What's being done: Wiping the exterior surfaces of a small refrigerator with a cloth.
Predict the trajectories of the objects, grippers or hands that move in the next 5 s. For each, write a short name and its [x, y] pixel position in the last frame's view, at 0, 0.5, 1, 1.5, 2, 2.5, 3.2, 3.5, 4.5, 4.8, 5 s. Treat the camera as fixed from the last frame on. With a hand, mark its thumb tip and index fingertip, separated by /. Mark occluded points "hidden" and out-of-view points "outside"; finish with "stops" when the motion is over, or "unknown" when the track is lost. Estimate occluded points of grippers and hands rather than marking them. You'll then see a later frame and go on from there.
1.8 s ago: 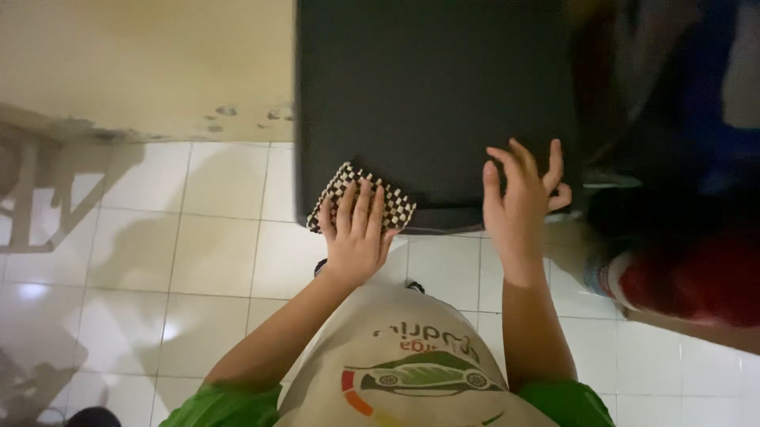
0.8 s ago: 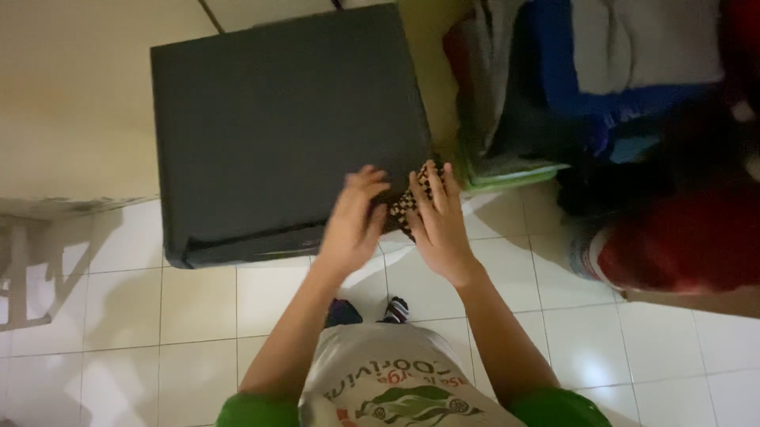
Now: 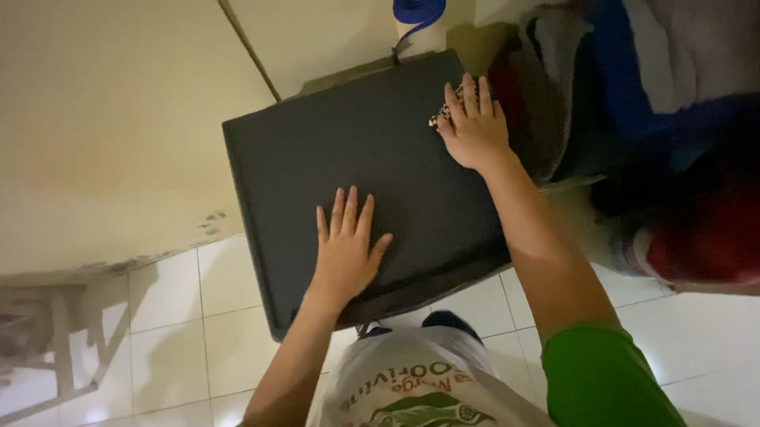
black and white checkered cloth: [461, 109] [452, 86] [355, 135] [326, 150] [327, 277] [301, 154] [341, 319] [419, 303] [454, 148] [430, 97] [408, 100]
left hand: [390, 236]/[370, 198] [400, 248]/[382, 209] [421, 259]/[422, 228] [312, 284]/[315, 273] [268, 253]/[275, 244] [271, 258]/[278, 248] [280, 251]/[273, 233] [366, 258]/[350, 235] [478, 212]/[457, 183] [476, 215]/[458, 183] [474, 218]/[456, 186]
right hand: [442, 118]/[452, 84] [431, 98]/[439, 63] [319, 159]/[308, 120] [282, 183]/[271, 144] [311, 316]/[289, 290] [284, 186]/[282, 176] [324, 365]/[291, 336] [397, 342]/[375, 315] [447, 153]/[455, 112] [425, 88]/[427, 57] [412, 89]/[406, 84]

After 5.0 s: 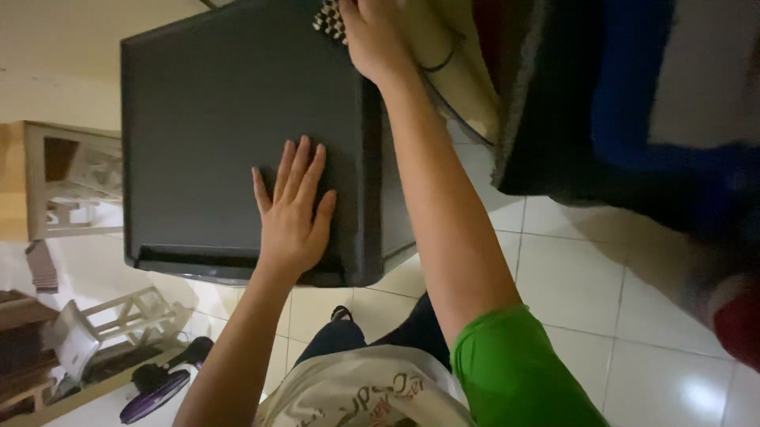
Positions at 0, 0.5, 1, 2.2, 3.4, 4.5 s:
black and white checkered cloth: [342, 17] [361, 110] [355, 235] [202, 78] [241, 92] [223, 116]
left hand: [329, 196]/[319, 151] [326, 207]/[322, 162] [300, 233]/[310, 192] [195, 230]/[175, 185] [198, 212]/[179, 174] [221, 207]/[184, 171]
right hand: [344, 1]/outside [359, 110]/[368, 62] [336, 257]/[328, 208] [184, 91]/[170, 48] [213, 106]/[209, 64] [203, 132]/[198, 91]

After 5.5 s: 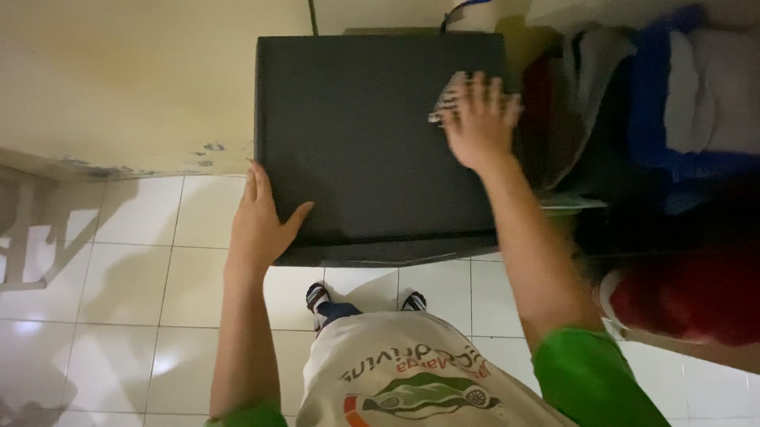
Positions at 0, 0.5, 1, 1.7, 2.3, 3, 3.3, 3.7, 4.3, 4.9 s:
black and white checkered cloth: [469, 104] [310, 135] [429, 119] [401, 134] [327, 184] [501, 168] [401, 182] [280, 227] [474, 209] [427, 214]
left hand: [310, 203]/[247, 158] [327, 220]/[274, 177] [316, 218]/[255, 177] [301, 221]/[267, 184] [304, 214]/[272, 180] [247, 198]/[249, 177] [230, 213]/[244, 175] [185, 212]/[246, 177] [366, 219]/[345, 181] [365, 236]/[356, 204]
right hand: [443, 112]/[460, 74] [278, 156]/[277, 109] [404, 136]/[413, 90] [376, 157]/[381, 107] [318, 221]/[298, 173] [469, 189]/[482, 144] [372, 211]/[370, 162] [265, 280]/[248, 229] [438, 240]/[448, 188] [403, 245]/[401, 201]

